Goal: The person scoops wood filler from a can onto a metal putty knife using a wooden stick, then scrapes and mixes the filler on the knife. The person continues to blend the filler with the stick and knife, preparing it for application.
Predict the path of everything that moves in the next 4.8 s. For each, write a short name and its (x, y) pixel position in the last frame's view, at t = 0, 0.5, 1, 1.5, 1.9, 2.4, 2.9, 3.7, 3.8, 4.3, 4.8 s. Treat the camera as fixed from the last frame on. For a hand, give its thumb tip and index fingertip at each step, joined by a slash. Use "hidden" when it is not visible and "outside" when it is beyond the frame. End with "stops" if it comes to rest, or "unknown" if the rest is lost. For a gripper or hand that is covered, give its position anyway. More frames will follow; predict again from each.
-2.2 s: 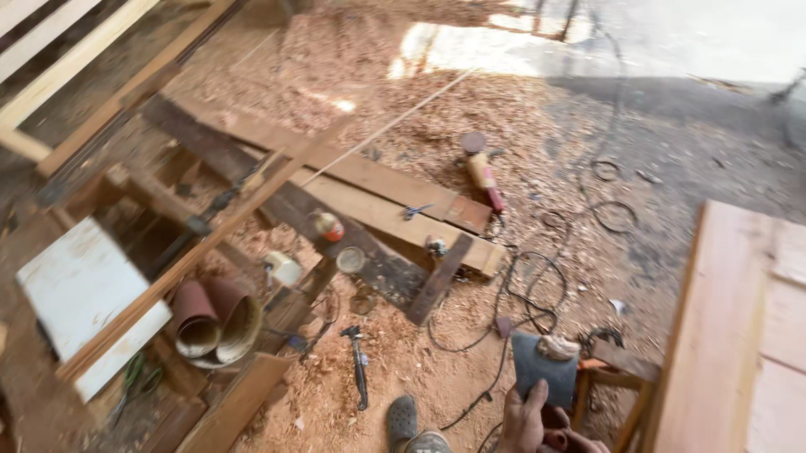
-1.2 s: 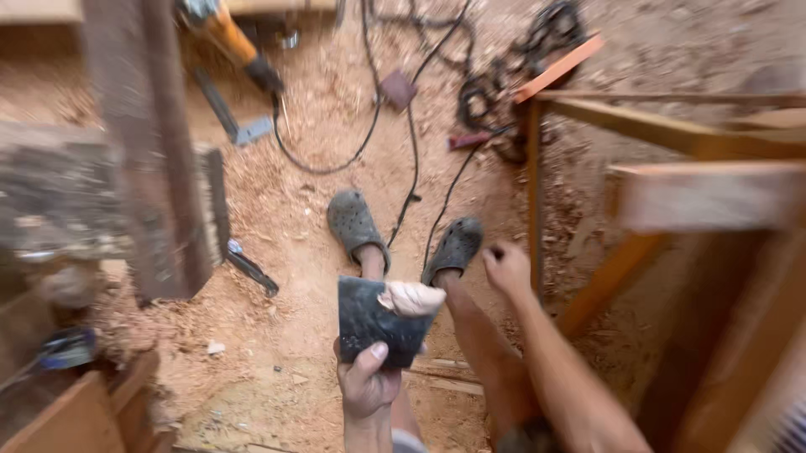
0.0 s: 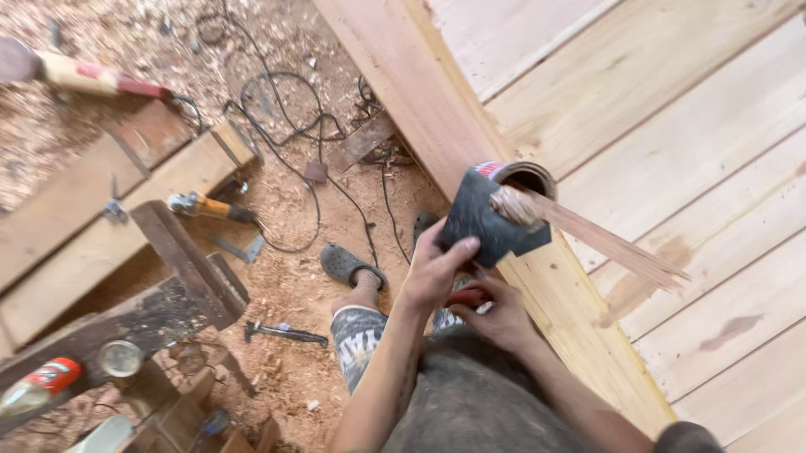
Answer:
metal putty knife with a blob of filler: (489, 220) (497, 202) stops
dark metal putty knife: (534, 239) (534, 239) (534, 239) (533, 232) (531, 230) (574, 240) (718, 335) (685, 408) (701, 420) (693, 416) (708, 425)
red hardener tube: (466, 298) (535, 286) (516, 309) (547, 304) (632, 385) (511, 316) (541, 327) outside (624, 452) (626, 428) (653, 452)
left hand: (478, 239)/(483, 223) (459, 225)/(438, 225) (502, 302)/(506, 291) (529, 305)/(531, 284) (596, 378)/(600, 342) (495, 319)/(494, 281) (523, 311)/(525, 312) (588, 413)/(590, 406) (586, 403)/(589, 402) (589, 394)/(590, 368) (606, 408)/(605, 393)
right hand: (451, 304)/(458, 286) (514, 290)/(527, 276) (513, 275)/(517, 259) (509, 238)/(544, 196) (496, 245)/(539, 193) (562, 234)/(575, 214) (731, 330)/(733, 315) (683, 405)/(697, 372) (691, 416)/(704, 379) (690, 410)/(706, 363) (698, 416)/(721, 374)

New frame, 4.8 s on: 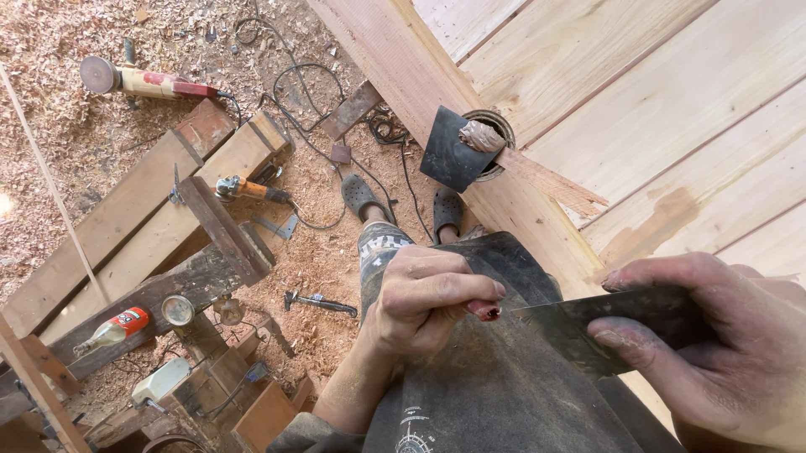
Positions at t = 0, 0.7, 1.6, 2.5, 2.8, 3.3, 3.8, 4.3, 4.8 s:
dark metal putty knife: (609, 328) (594, 328) (592, 328) (580, 311) (587, 308) (585, 311) stops
red hardener tube: (482, 308) (477, 314) (477, 310) (485, 292) (492, 292) (493, 291) (490, 283) (495, 289) (500, 281)
left hand: (494, 302)/(494, 289) (491, 308)/(487, 296) (483, 301)/(486, 293) (485, 284)/(490, 277) (487, 292)/(496, 266) (488, 282)/(493, 270) (479, 273)/(485, 266) (479, 276)/(490, 270) (493, 275)/(493, 261)
right hand: (600, 320)/(620, 278) (590, 329)/(606, 279) (586, 324)/(606, 276) (575, 301)/(593, 260) (581, 295)/(599, 254) (575, 298)/(595, 262) (581, 301)/(599, 262) (575, 301)/(593, 265) (579, 296)/(596, 261)

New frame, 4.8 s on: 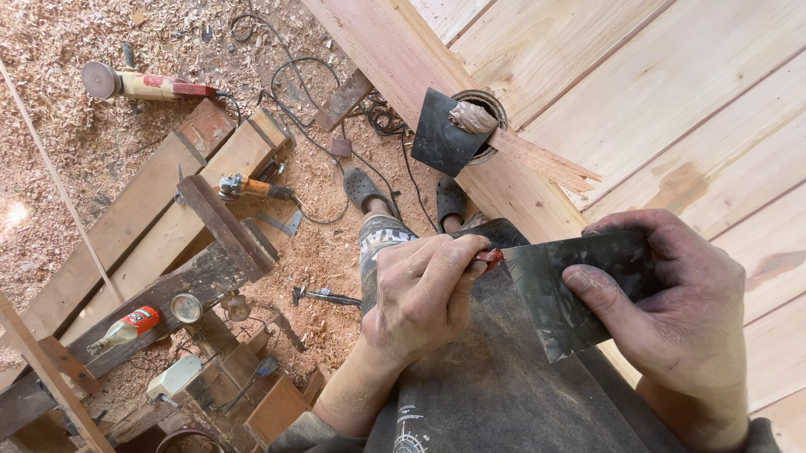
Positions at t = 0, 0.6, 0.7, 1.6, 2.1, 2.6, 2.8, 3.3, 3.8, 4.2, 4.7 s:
metal putty knife with a blob of filler: (447, 132) (447, 132) (447, 132) (447, 132) (447, 132) (447, 132) (447, 132) (447, 132) (440, 135) (388, 167) (395, 190)
dark metal putty knife: (577, 289) (573, 293) (573, 294) (551, 295) (553, 286) (613, 269) (620, 271) (690, 252) (696, 237) (558, 216) (465, 223)
red hardener tube: (486, 259) (489, 270) (490, 270) (498, 259) (489, 257) (508, 228) (527, 223) (511, 183) (518, 172) stops
left hand: (482, 255)/(481, 240) (487, 264)/(479, 269) (490, 264)/(476, 275) (491, 259)/(480, 270) (482, 259)/(473, 262) (498, 230)/(512, 219) (522, 223)/(536, 208) (518, 196)/(515, 159) (430, 140)/(432, 126) (363, 167)/(385, 126) (368, 185)/(391, 156)
right hand: (575, 274)/(593, 237) (569, 276)/(586, 237) (570, 277)/(587, 238) (564, 272)/(564, 240) (562, 260)/(553, 238) (633, 254)/(636, 229) (642, 258)/(654, 240) (719, 251)/(737, 239) (777, 246)/(765, 198) (651, 223)/(592, 201) (461, 278)/(461, 238)

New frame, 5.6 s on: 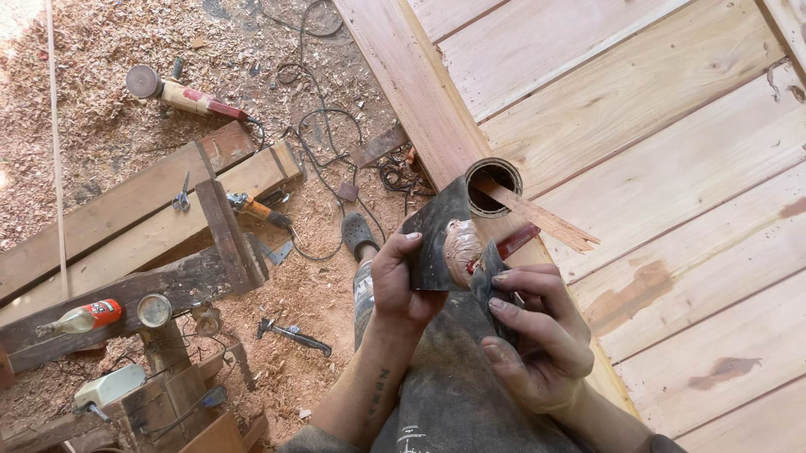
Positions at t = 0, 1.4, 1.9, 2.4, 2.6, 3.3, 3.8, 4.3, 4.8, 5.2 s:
metal putty knife with a blob of filler: (442, 238) (448, 227) (454, 147) (478, 141) (476, 149) (452, 194) (457, 188) stops
dark metal putty knife: (496, 289) (589, 285) (503, 269) (481, 248) (479, 276) (545, 319) (570, 322) (600, 335) (596, 332) (597, 303)
left hand: (414, 234)/(439, 214) (424, 227)/(449, 200) (425, 151)/(448, 135) (462, 134)/(475, 119) (456, 143)/(472, 133) (442, 182)/(450, 178) (434, 209)/(429, 212) (598, 373)/(579, 351) (489, 310)/(485, 317) (467, 269)/(462, 263)
right hand: (482, 340)/(493, 304) (604, 268)/(563, 243) (508, 248)/(510, 243) (493, 223)/(503, 228) (497, 260)/(506, 264) (554, 300)/(533, 295) (585, 304)/(557, 294) (628, 323)/(596, 312) (625, 324)/(610, 313) (613, 305)/(621, 301)

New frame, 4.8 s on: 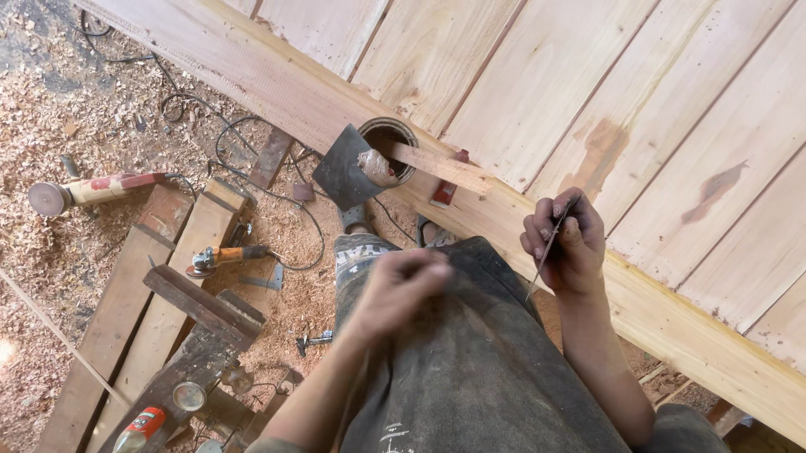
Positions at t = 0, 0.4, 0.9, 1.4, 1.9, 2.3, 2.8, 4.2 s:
dark metal putty knife: (552, 242) (550, 201) (545, 228) (508, 287) (452, 321) (476, 267) (466, 246) (460, 254)
red hardener tube: (447, 185) (447, 185) (457, 163) (492, 219) (402, 254) (338, 268) (333, 309) (362, 302)
left hand: (441, 273)/(444, 277) (420, 226)/(414, 221) (458, 187)/(450, 152) (484, 253)/(476, 244) (406, 248)/(418, 239) (359, 261)/(364, 252) (351, 291)/(348, 279) (368, 295)/(367, 294)
right hand: (574, 223)/(560, 213) (565, 198)/(574, 186) (555, 208)/(552, 199) (488, 234)/(480, 233) (423, 264)/(416, 262) (463, 250)/(458, 235) (457, 236)/(454, 205) (447, 244)/(445, 191)

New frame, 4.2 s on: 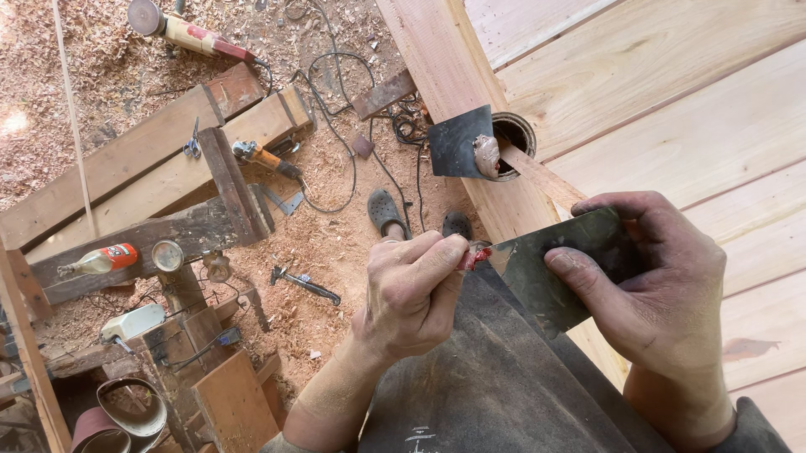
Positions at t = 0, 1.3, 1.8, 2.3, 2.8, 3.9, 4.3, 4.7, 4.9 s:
metal putty knife with a blob of filler: (461, 143) (461, 143) (461, 143) (461, 143) (461, 143) (444, 186) (443, 205) (424, 219) (418, 223)
dark metal putty knife: (560, 268) (549, 278) (534, 272) (697, 293) (659, 302) (514, 254) (508, 271) (497, 280) (488, 280)
red hardener tube: (474, 255) (481, 262) (493, 251) (516, 236) (517, 212) stops
left hand: (467, 254)/(468, 253) (470, 268)/(457, 280) (481, 255)/(469, 260) (531, 232)/(529, 231) (476, 202)/(463, 183) (413, 191)/(422, 159) (412, 206)/(424, 175) (394, 219)/(410, 186) (389, 217)/(405, 185)
right hand: (556, 254)/(581, 209) (540, 263)/(561, 228) (541, 253)/(542, 228) (721, 294)/(727, 284) (728, 316)/(702, 299) (551, 264)/(532, 228) (511, 297)/(509, 278) (486, 310)/(487, 293) (486, 313)/(483, 292)

